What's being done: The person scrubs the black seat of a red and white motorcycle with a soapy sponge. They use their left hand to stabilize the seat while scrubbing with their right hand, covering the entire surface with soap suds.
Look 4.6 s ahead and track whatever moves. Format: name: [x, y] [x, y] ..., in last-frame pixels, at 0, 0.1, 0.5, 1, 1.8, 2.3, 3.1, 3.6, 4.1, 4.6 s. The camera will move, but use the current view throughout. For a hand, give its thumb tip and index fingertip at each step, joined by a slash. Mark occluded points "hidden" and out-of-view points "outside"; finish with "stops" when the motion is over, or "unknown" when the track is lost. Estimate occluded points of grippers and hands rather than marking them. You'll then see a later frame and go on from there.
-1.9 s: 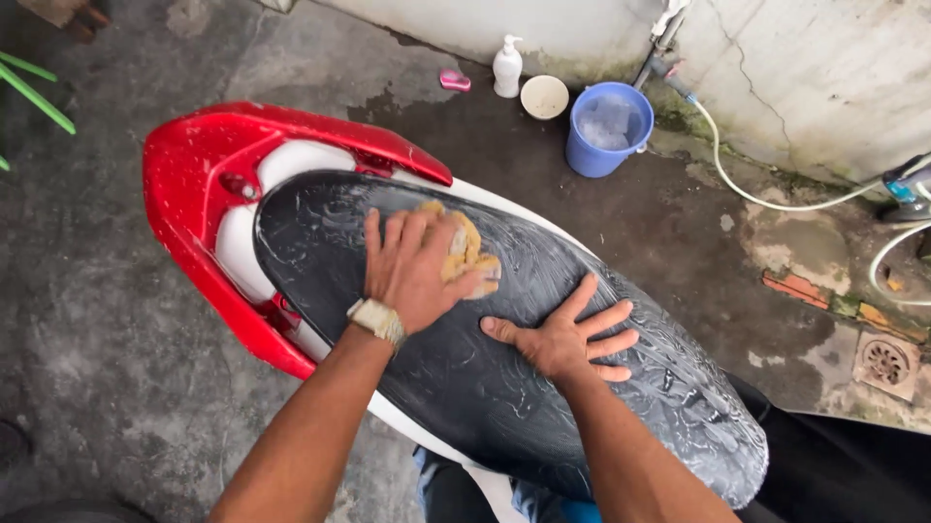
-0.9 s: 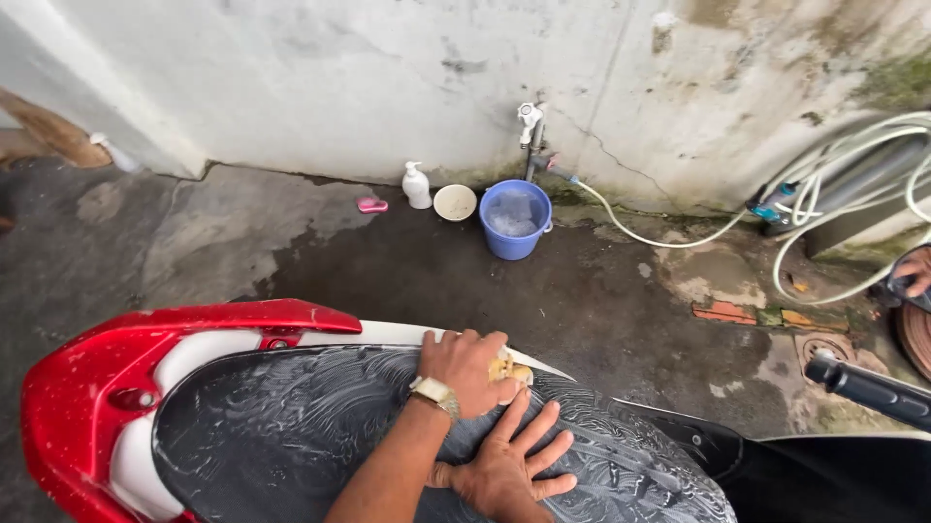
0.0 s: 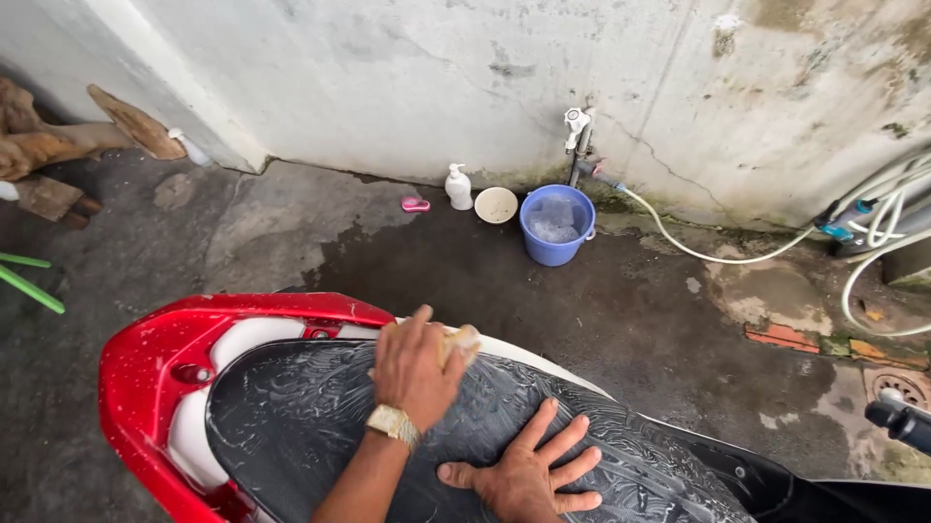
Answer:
yellow soapy sponge cloth: [448, 343] [452, 362] [465, 364] [524, 382] [608, 466] [627, 430] [577, 408] [464, 414] [295, 365] [333, 347]
left hand: [459, 352]/[442, 339] [461, 384]/[460, 335] [487, 385]/[475, 354] [558, 404]/[551, 379] [631, 512]/[631, 470] [657, 455]/[642, 441] [605, 423]/[598, 418] [497, 459]/[496, 423] [340, 369]/[303, 344] [351, 360]/[331, 332]
right hand: [444, 449]/[534, 380] [445, 448]/[532, 379] [448, 451]/[532, 380] outside/[638, 458] outside/[701, 486] outside/[701, 488] outside/[695, 481] outside/[669, 476] [426, 412]/[537, 384] [428, 386]/[539, 377]

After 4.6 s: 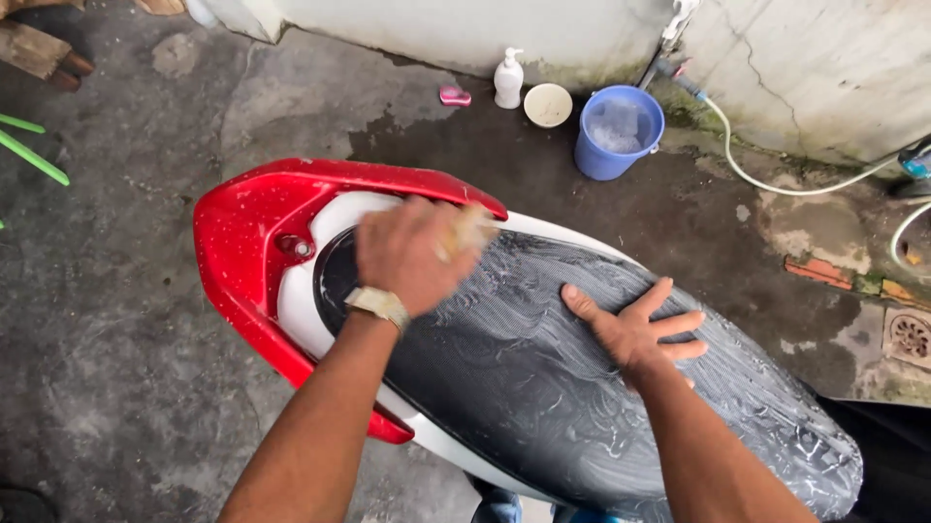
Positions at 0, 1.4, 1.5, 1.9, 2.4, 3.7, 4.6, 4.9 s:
yellow soapy sponge cloth: [452, 234] [370, 265] [392, 284] [373, 285] [364, 314] [398, 297] [443, 354] [424, 276]
left hand: [471, 250]/[452, 217] [397, 270]/[349, 248] [424, 300]/[397, 260] [389, 298]/[356, 259] [395, 315]/[332, 307] [439, 300]/[341, 276] [533, 373]/[417, 408] [518, 367]/[432, 387]
right hand: [564, 283]/[670, 285] [552, 273]/[676, 282] [554, 271]/[677, 283] [556, 278]/[671, 284] [564, 298]/[677, 293] [576, 284]/[680, 249] [456, 371]/[437, 318] [393, 296]/[400, 257]

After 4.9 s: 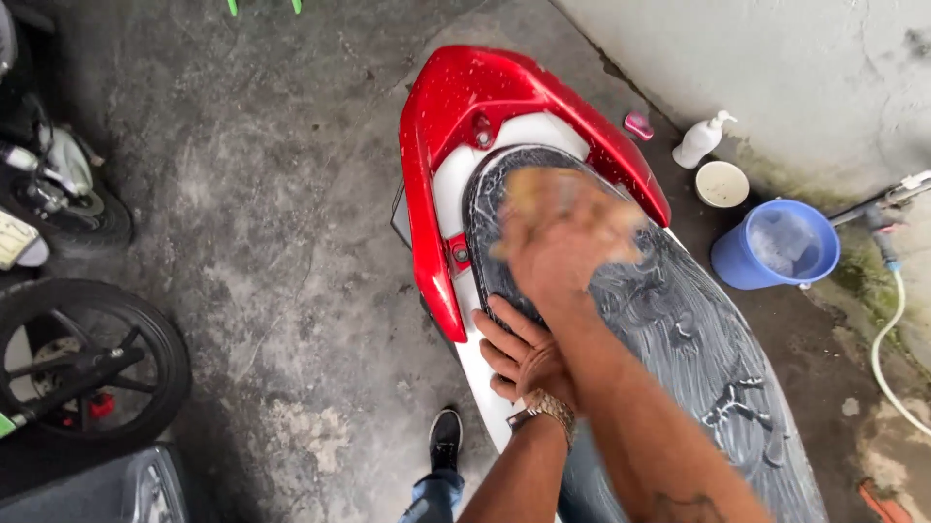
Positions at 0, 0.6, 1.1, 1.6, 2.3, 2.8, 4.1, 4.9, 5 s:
yellow soapy sponge cloth: [560, 211] [600, 234] [681, 273] [727, 315] [673, 319] [590, 358] [646, 360] [557, 393] [577, 438]
left hand: [582, 340]/[501, 304] [621, 361]/[488, 299] [622, 347]/[487, 293] [598, 326]/[481, 295] [597, 323]/[476, 292] [579, 291]/[516, 240] [647, 290]/[598, 225] [661, 325]/[601, 230] [656, 336]/[604, 228]
right hand: [525, 209]/[550, 183] [556, 248]/[577, 208] [639, 273]/[666, 245] [689, 304]/[731, 295] [629, 326]/[658, 302] [536, 373]/[559, 343] [602, 346]/[636, 336] [524, 411]/[515, 380] [545, 459]/[538, 431]

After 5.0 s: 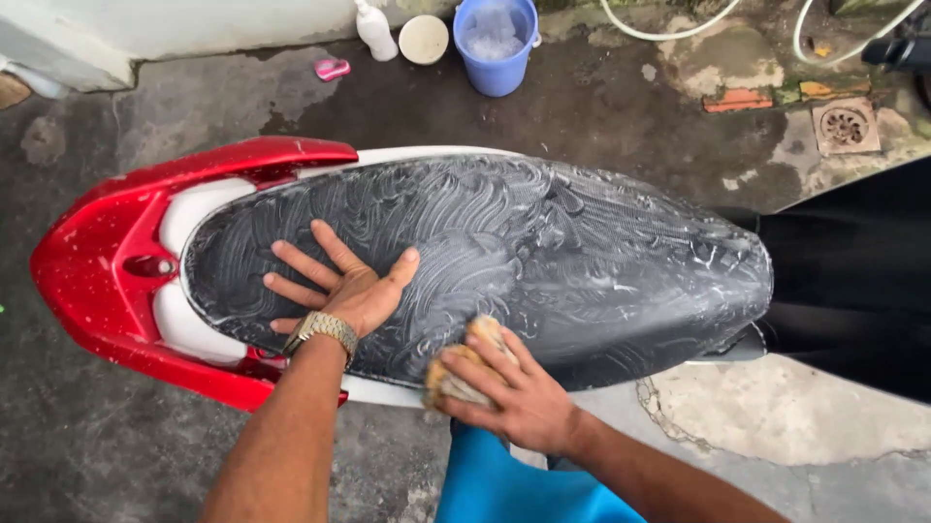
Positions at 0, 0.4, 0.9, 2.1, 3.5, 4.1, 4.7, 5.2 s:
yellow soapy sponge cloth: [467, 365] [478, 366] [486, 271] [556, 177] [676, 222] [697, 229] [603, 199] [383, 212]
left hand: [421, 251]/[314, 226] [438, 265]/[314, 229] [414, 255]/[310, 222] [415, 248]/[311, 224] [419, 252]/[310, 224] [419, 253]/[311, 223] [425, 246]/[317, 223] [386, 304]/[332, 269]
right hand: [466, 403]/[439, 396] [478, 402]/[455, 394] [466, 324]/[447, 281] [524, 187]/[539, 164] [650, 227]/[663, 205] [663, 236]/[686, 214] [565, 202]/[584, 171] [352, 262]/[346, 224]

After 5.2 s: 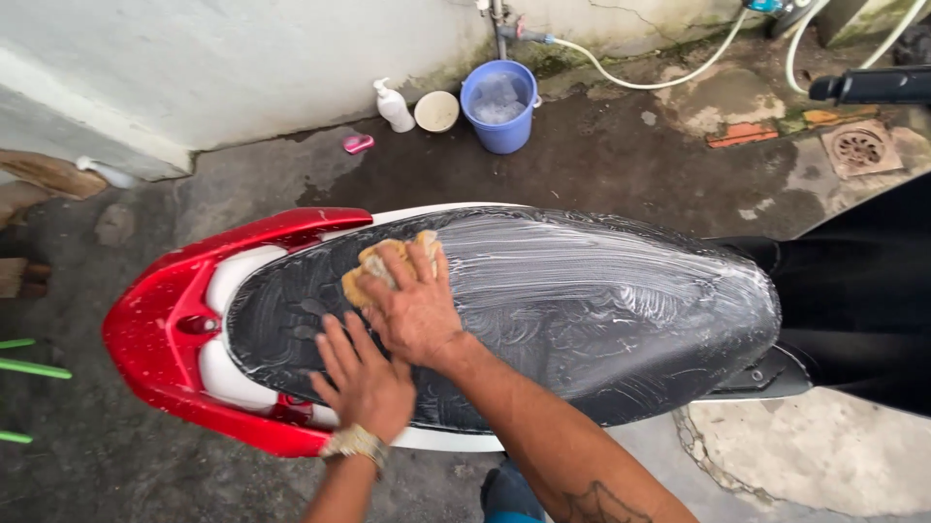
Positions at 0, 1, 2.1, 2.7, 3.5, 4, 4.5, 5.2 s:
yellow soapy sponge cloth: [393, 266] [549, 314] [737, 331] [735, 260] [590, 234] [745, 292] [599, 385] [639, 390]
left hand: [398, 349]/[350, 320] [440, 403]/[398, 328] [437, 404]/[394, 324] [591, 371]/[527, 289] [616, 362]/[520, 273] [607, 365]/[531, 265] [603, 374]/[553, 263] [606, 361]/[559, 253]
right hand: [367, 312]/[361, 278] [520, 340]/[529, 300] [723, 331]/[770, 335] [722, 264]/[743, 251] [598, 226]/[603, 219] [699, 326]/[698, 314] [545, 398]/[558, 389] [552, 382]/[564, 376]

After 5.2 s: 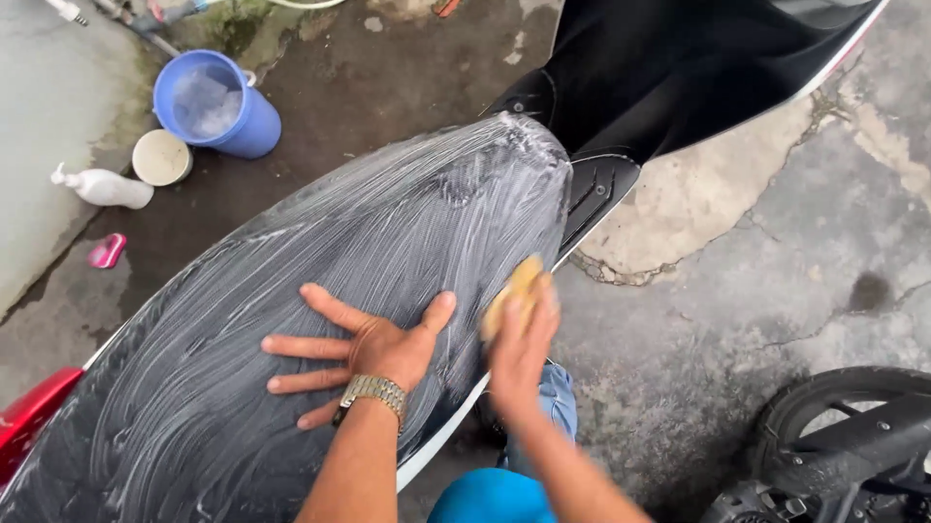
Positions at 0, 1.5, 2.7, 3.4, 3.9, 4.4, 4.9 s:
yellow soapy sponge cloth: [515, 296] [488, 136] [360, 167] [408, 155] [478, 111] [517, 142] [464, 134]
left hand: [454, 312]/[325, 248] [397, 266]/[255, 241] [352, 261]/[201, 269] [353, 265]/[200, 276] [392, 269]/[248, 264] [415, 274]/[269, 264] [442, 286]/[293, 272]
right hand: [439, 356]/[450, 336] [476, 131]/[483, 126] [287, 186]/[312, 178] [390, 146]/[399, 138] [459, 148]/[460, 138] [496, 222]/[490, 204] [406, 191]/[404, 174]

